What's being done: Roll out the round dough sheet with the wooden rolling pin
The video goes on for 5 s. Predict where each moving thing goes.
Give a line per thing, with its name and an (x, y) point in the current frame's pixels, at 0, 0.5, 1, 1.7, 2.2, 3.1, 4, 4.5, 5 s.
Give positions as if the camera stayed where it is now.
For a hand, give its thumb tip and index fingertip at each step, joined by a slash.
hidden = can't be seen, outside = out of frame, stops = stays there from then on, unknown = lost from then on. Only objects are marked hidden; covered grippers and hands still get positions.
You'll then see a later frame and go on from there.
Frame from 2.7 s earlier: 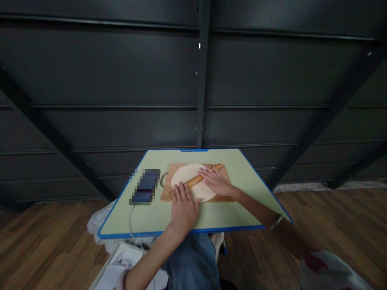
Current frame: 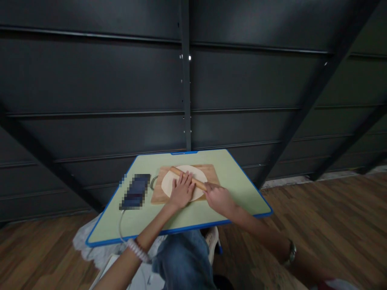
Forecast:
wooden rolling pin: (193, 181) (197, 173) (206, 170) (197, 176) (198, 175) (202, 168) (198, 175) (198, 170) (198, 172)
left hand: (193, 184)/(192, 175) (204, 168)/(203, 166) (215, 162)/(214, 158) (196, 173)/(199, 168) (198, 172)/(200, 167) unknown
right hand: (204, 193)/(203, 186) (204, 180)/(207, 170) (207, 174)/(210, 167) (194, 191)/(196, 176) (197, 185)/(199, 172) (203, 167)/(205, 164) (206, 182)/(203, 173) (205, 171)/(205, 163) (208, 175)/(206, 170)

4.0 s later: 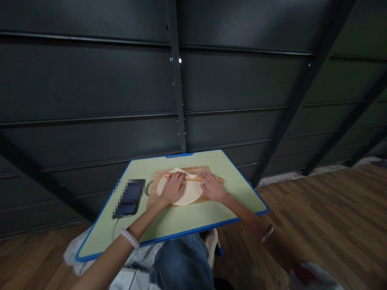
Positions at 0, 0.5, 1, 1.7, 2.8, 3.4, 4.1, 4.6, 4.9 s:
wooden rolling pin: (193, 177) (194, 172) (194, 174) (195, 168) (191, 176) (192, 183) (193, 182) (198, 183) (202, 182)
left hand: (185, 183)/(186, 175) (192, 175)/(194, 169) (182, 180)/(182, 173) (189, 163)/(185, 159) (180, 179)/(178, 173) (191, 198)/(192, 186) (189, 190)/(191, 177) (203, 198)/(199, 183) (210, 202)/(205, 184)
right hand: (201, 184)/(198, 175) (200, 173)/(200, 165) (204, 177)/(201, 171) (196, 165)/(197, 161) (204, 175)/(199, 171) (199, 170)/(198, 170) (199, 170)/(201, 165) (198, 169)/(197, 164) (198, 172)/(197, 165)

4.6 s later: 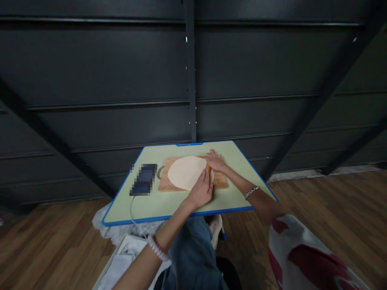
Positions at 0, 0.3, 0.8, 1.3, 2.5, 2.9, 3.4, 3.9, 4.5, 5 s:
wooden rolling pin: (207, 172) (211, 171) (213, 169) (216, 172) (218, 171) (203, 169) (214, 170) (216, 171) (210, 173) (214, 166)
left hand: (212, 185)/(208, 172) (219, 190)/(214, 173) (224, 184)/(219, 173) (216, 188)/(215, 175) (220, 188)/(218, 174) (204, 182)/(198, 172) (226, 188)/(212, 175) (219, 192)/(221, 184) (191, 181)/(198, 172) (202, 167)/(194, 158)
right hand: (208, 158)/(207, 153) (207, 161)/(207, 155) (210, 162)/(209, 155) (211, 161)/(209, 156) (213, 163)/(211, 156) (187, 161)/(185, 157) (206, 161)/(203, 155) (213, 162)/(209, 159) (226, 173)/(219, 168) (214, 165)/(213, 157)

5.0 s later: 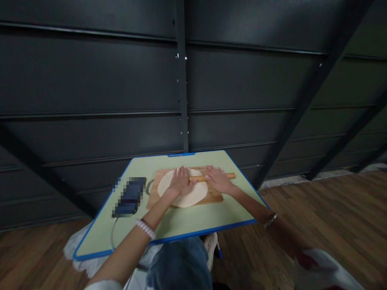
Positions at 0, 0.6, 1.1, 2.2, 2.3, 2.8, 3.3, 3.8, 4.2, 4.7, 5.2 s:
wooden rolling pin: (206, 177) (203, 173) (209, 191) (200, 195) (200, 193) (183, 196) (177, 193) (170, 185) (174, 190) (181, 198) (173, 190)
left hand: (194, 179)/(185, 169) (191, 170)/(186, 165) (189, 182)/(190, 175) (176, 205)/(181, 193) (176, 208)/(179, 192) (172, 215)/(168, 197) (181, 208)/(168, 193) (158, 184)/(151, 176) (170, 197)/(162, 187) (191, 217)/(180, 199) (177, 190)/(168, 178)
right hand: (206, 176)/(205, 168) (203, 166)/(204, 162) (209, 201)/(208, 189) (219, 201)/(209, 193) (219, 199)/(209, 191) (196, 192)/(187, 188) (175, 184)/(169, 179) (161, 169)/(161, 164) (172, 179)/(170, 172) (188, 192)/(182, 183) (183, 185)/(182, 175)

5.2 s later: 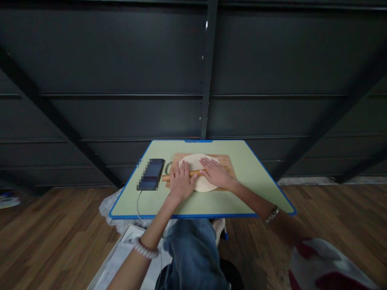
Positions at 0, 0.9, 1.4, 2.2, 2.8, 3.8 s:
wooden rolling pin: (191, 174) (192, 159) (194, 160) (193, 172) (192, 177) (194, 171)
left hand: (195, 174)/(187, 163) (194, 145)/(189, 151) (193, 150)/(190, 151) (191, 174)/(187, 167) (189, 191)/(188, 175) (199, 185)/(201, 180)
right hand: (201, 171)/(200, 161) (200, 144)/(203, 150) (199, 150)/(201, 151) (196, 179)/(193, 168) (202, 192)/(202, 173) (208, 174)/(201, 169)

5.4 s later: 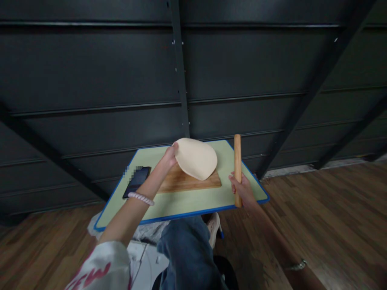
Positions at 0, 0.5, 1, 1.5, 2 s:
wooden rolling pin: (238, 170) (227, 173) (218, 175) (211, 171) (193, 175)
round dough sheet: (196, 159) (185, 171) (184, 172) stops
left hand: (181, 142)/(185, 143) (170, 168)/(172, 160) unknown
right hand: (229, 176)/(232, 175) (221, 178)/(222, 176) (213, 182)/(214, 179) (209, 176)/(210, 175) (199, 181)/(196, 174)

